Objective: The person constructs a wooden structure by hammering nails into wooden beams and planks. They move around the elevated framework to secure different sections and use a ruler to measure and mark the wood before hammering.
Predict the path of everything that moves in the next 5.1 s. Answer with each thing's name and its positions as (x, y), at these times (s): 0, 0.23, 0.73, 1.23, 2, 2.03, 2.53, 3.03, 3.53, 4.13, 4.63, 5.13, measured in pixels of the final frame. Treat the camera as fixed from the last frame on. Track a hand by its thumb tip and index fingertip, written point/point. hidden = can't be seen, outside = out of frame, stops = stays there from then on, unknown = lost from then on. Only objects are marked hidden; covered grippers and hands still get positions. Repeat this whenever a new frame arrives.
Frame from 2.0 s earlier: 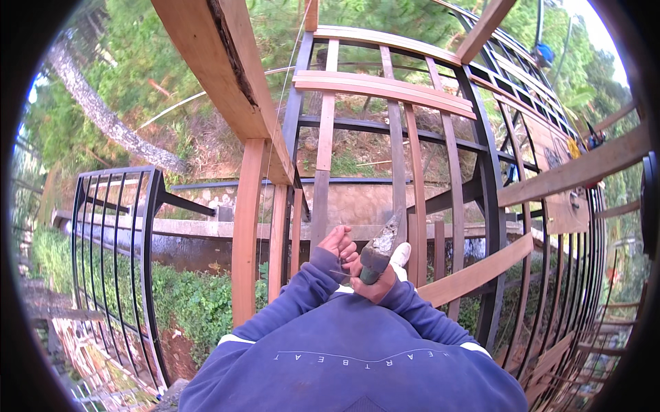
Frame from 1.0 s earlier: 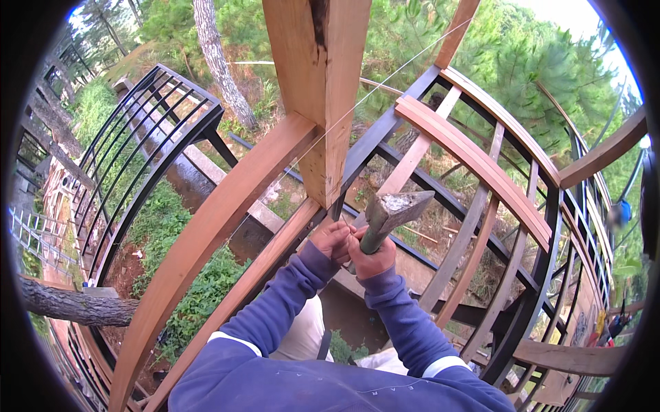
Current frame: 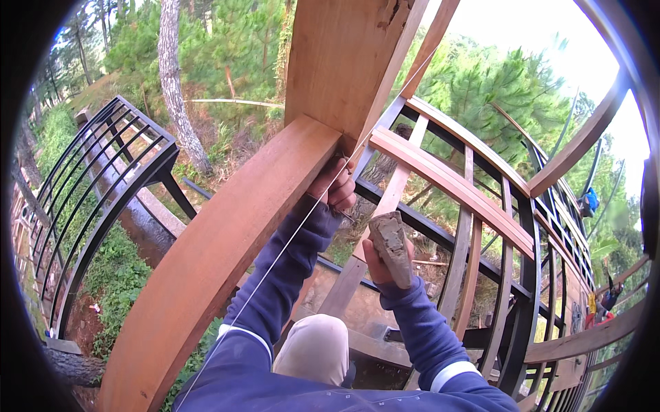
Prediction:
hatchet with green handle: (391, 247) (378, 240) (362, 206) (364, 207) (367, 241) (371, 251) (362, 212) (358, 204) (361, 211) (356, 202) (374, 216) (371, 261)
bunch of metal nails: (346, 216) (347, 214) hidden hidden (346, 213) (346, 213) hidden hidden hidden hidden hidden (330, 260)
left hand: (340, 163)/(347, 165) (343, 161)/(349, 164) (337, 162)/(347, 167) (335, 162)/(347, 165) (336, 159)/(345, 164) (337, 160)/(346, 165) (338, 161)/(344, 162) (338, 155)/(343, 157) (340, 156)/(349, 162) (335, 153)/(345, 162) (315, 168)/(322, 171) (312, 222)/(321, 225)
right hand: (368, 246)/(376, 233) (362, 227)/(373, 219) (360, 207)/(372, 196) (368, 208)/(376, 199) (369, 216)/(379, 207) (370, 216)/(380, 207) (369, 212)/(379, 201) (369, 207)/(377, 196) (366, 208)/(374, 199) (365, 207)/(374, 199) (363, 217)/(372, 210) (341, 270)/(345, 262)

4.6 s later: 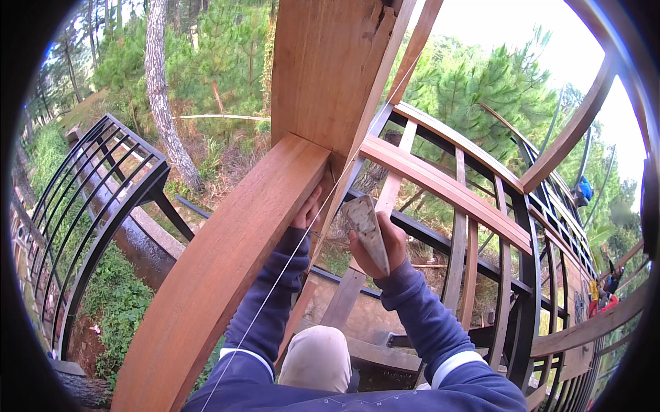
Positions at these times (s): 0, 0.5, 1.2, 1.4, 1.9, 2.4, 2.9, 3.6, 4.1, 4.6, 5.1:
hatchet with green handle: (367, 232) (367, 275) (375, 299) (385, 294) (370, 263) (367, 248) (328, 265) (293, 232) (287, 219) (285, 256) (284, 229)
bunch of metal nails: hidden (326, 277) (321, 301) (334, 298) (341, 294) hidden hidden hidden hidden hidden hidden
left hand: (304, 186)/(311, 188) (305, 240)/(314, 242) (301, 263)/(310, 266) (324, 267)/(330, 274) (341, 295)/(342, 297) (309, 248)/(309, 250) (267, 168)/(278, 178) (268, 149)/(281, 162) (269, 147)/(281, 160) (267, 155)/(277, 166) (263, 166)/(271, 175)
right hand: (356, 233)/(365, 226) (338, 286)/(341, 277) (339, 307)/(339, 308) (353, 302)/(355, 302) (354, 286)/(355, 285) (350, 268)/(352, 254) (342, 270)/(345, 250) (304, 234)/(315, 212) (302, 233)/(315, 214) (299, 247)/(313, 229) (298, 236)/(315, 221)

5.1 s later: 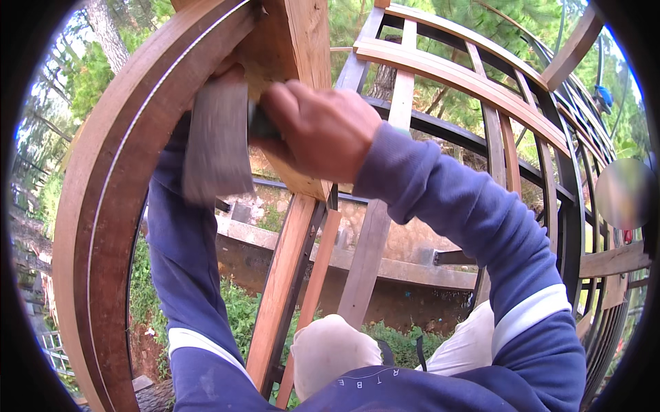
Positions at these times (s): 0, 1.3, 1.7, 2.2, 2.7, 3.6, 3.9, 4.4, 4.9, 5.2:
hatchet with green handle: (232, 136) (241, 146) (215, 153) (206, 123) (199, 192) (207, 167) (212, 152) (205, 203) (227, 123) (223, 119)
left hand: (184, 63)/(202, 71) (148, 139)/(160, 147) (126, 379)/(78, 275) (127, 396)/(66, 271) (124, 390)/(103, 286) (118, 378)/(69, 264) (118, 381)/(68, 263) (124, 395)/(83, 273) (123, 384)/(100, 277) (119, 384)/(102, 287)
right hand: (258, 140)/(283, 109) (279, 148)/(295, 120) (269, 135)/(272, 118) (265, 117)/(275, 103) (253, 156)/(266, 130) (279, 138)/(286, 124) (275, 114)/(283, 102) (276, 141)/(281, 128) (278, 133)/(291, 98) (284, 119)/(300, 92)

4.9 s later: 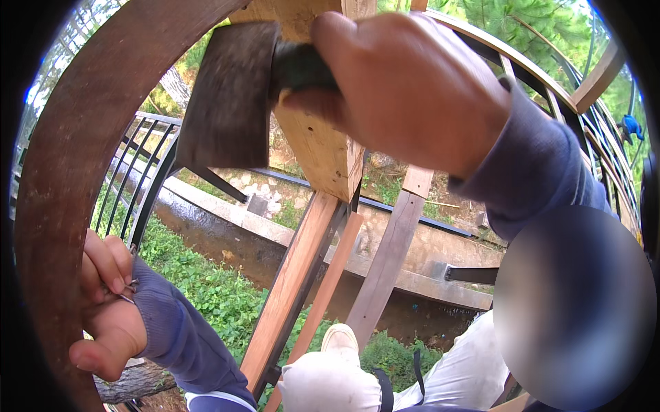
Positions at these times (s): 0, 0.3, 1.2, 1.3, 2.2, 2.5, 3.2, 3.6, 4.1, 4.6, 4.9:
hatchet with green handle: (245, 89) (239, 77) (222, 163) (227, 64) (313, 76) (357, 118) (396, 30) (385, 25) (512, 58) (411, 28) (511, 122)
bunch of metal nails: (128, 290) (124, 299) (123, 302) (122, 303) (122, 300) (120, 308) hidden hidden hidden hidden hidden
left hand: (93, 391)/(75, 265) (88, 390)/(77, 276) (81, 378)/(89, 286) (81, 371)/(93, 283) (83, 368)/(64, 228) (112, 364)/(79, 239) (132, 275)/(105, 231) (132, 274)/(107, 233) (115, 280)/(95, 225) (113, 277)/(96, 216) (113, 303)/(103, 214)
right hand: (310, 109)/(333, 65) (325, 84)/(349, 53) (312, 86)/(347, 62) (330, 77)/(363, 57) (354, 75)/(371, 39) (371, 145)/(402, 111) (365, 75)/(372, 56) (379, 69)/(369, 52) (513, 48)/(425, 48) (422, 29)/(363, 62) (522, 133)/(460, 122)

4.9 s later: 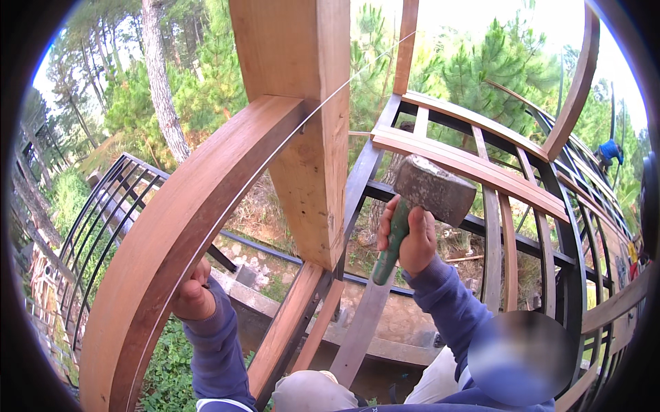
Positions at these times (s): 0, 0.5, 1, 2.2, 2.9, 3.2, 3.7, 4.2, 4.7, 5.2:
hatchet with green handle: (421, 203) (523, 235) hidden hidden hidden hidden hidden hidden outside hidden
left hand: (188, 284)/(178, 239) (309, 250)/(302, 241) outside (540, 365)/(526, 361) (509, 323)/(495, 317) (586, 326)/(576, 323) unknown
right hand: (422, 209)/(391, 207) (514, 246)/(502, 247) unknown

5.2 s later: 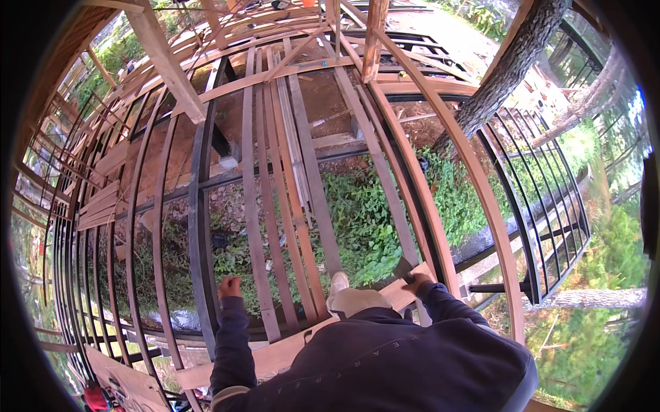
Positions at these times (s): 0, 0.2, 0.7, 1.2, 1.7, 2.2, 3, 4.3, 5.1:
hatchet with green handle: (404, 271) (386, 228) (318, 143) (310, 86) (354, 73) (387, 68) (411, 38) (369, 28) (352, 21)
left hand: (238, 281)/(237, 281) (289, 237)/(294, 240) (305, 142)/(312, 143) (292, 93)/(296, 95) (309, 73)/(311, 76) (336, 57)/(336, 59) (378, 50)/(377, 52) (403, 57)/(399, 68) (406, 59)/(403, 67)
right hand: (401, 288)/(410, 282) (376, 247)/(379, 235) (317, 151)/(319, 145) (308, 91)/(310, 86) (341, 74)/(345, 78) (373, 71)/(377, 72) (409, 42)/(415, 43) (382, 25)/(382, 26) (367, 16)/(362, 17)

